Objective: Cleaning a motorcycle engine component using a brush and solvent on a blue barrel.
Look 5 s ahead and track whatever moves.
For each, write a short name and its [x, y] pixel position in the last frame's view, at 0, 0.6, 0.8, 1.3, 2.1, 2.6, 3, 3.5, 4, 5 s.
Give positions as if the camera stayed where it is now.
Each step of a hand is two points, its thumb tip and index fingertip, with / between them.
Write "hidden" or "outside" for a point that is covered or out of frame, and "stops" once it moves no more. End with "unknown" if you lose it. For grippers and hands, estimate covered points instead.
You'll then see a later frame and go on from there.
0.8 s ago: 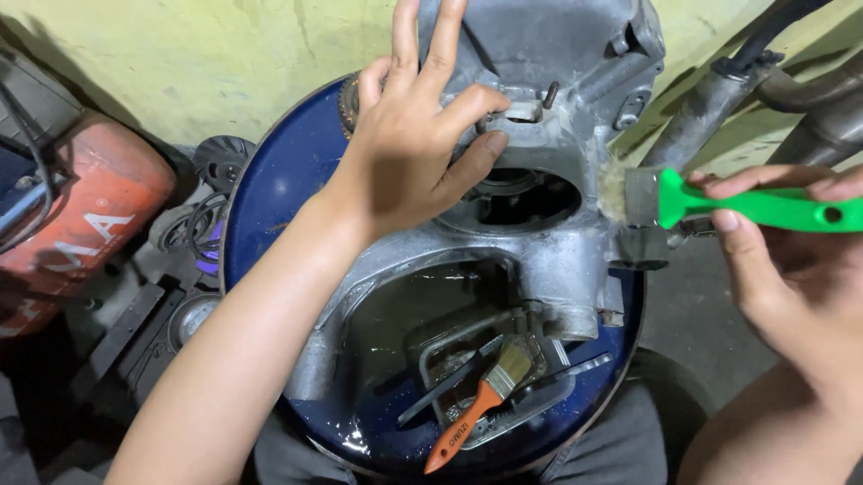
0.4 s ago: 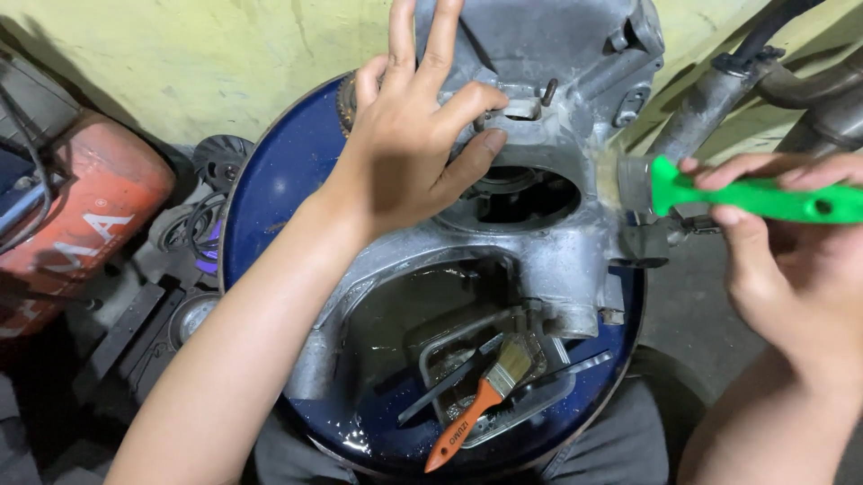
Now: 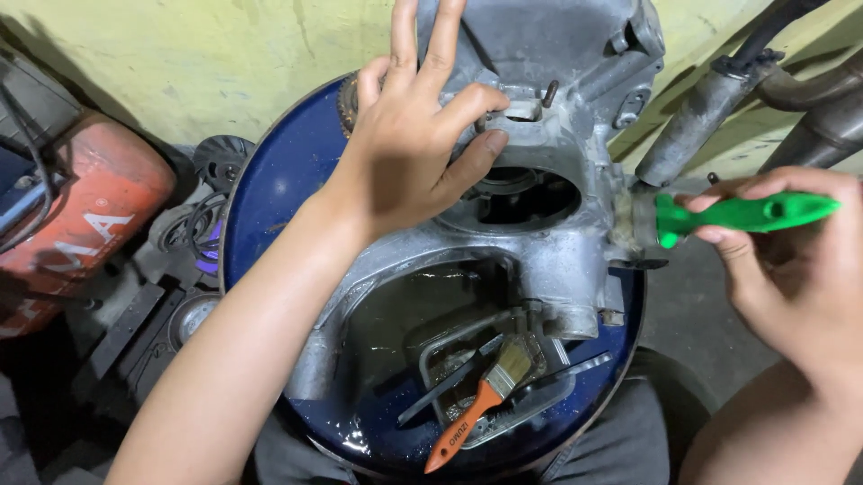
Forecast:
green-handled paintbrush: [715, 216] [679, 244] [674, 243] [571, 282] [658, 229] [647, 224] [649, 228] [704, 242] [646, 234] [653, 229]
right hand: [710, 223]/[755, 191] [679, 266]/[741, 229] [661, 260]/[714, 227] [560, 311]/[577, 291] [653, 242]/[708, 198] [653, 237]/[686, 195] [648, 246]/[686, 202] [710, 248]/[738, 206] [657, 248]/[683, 214] [652, 249]/[695, 207]

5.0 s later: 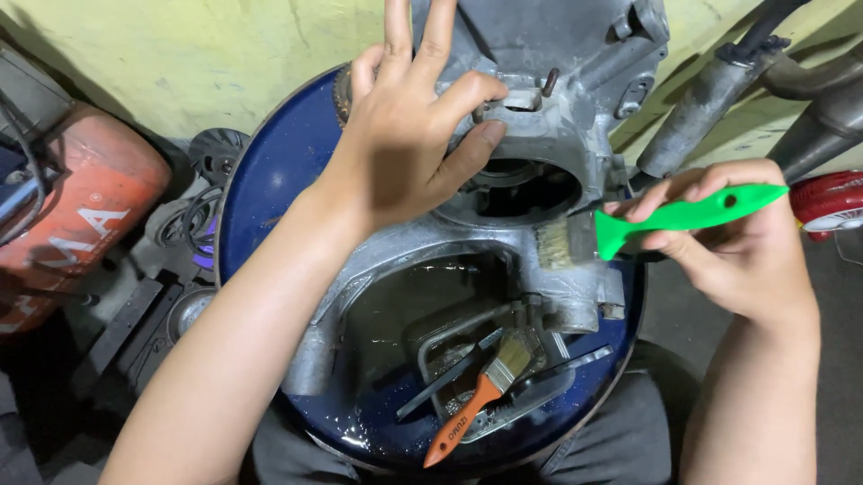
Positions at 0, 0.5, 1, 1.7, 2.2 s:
green-handled paintbrush: [655, 222] [690, 235] [740, 167] [732, 172] [704, 199]
right hand: [654, 242]/[699, 199] [678, 252]/[730, 210] [744, 173]/[806, 175] [714, 169]/[776, 159] [685, 213]/[734, 181]

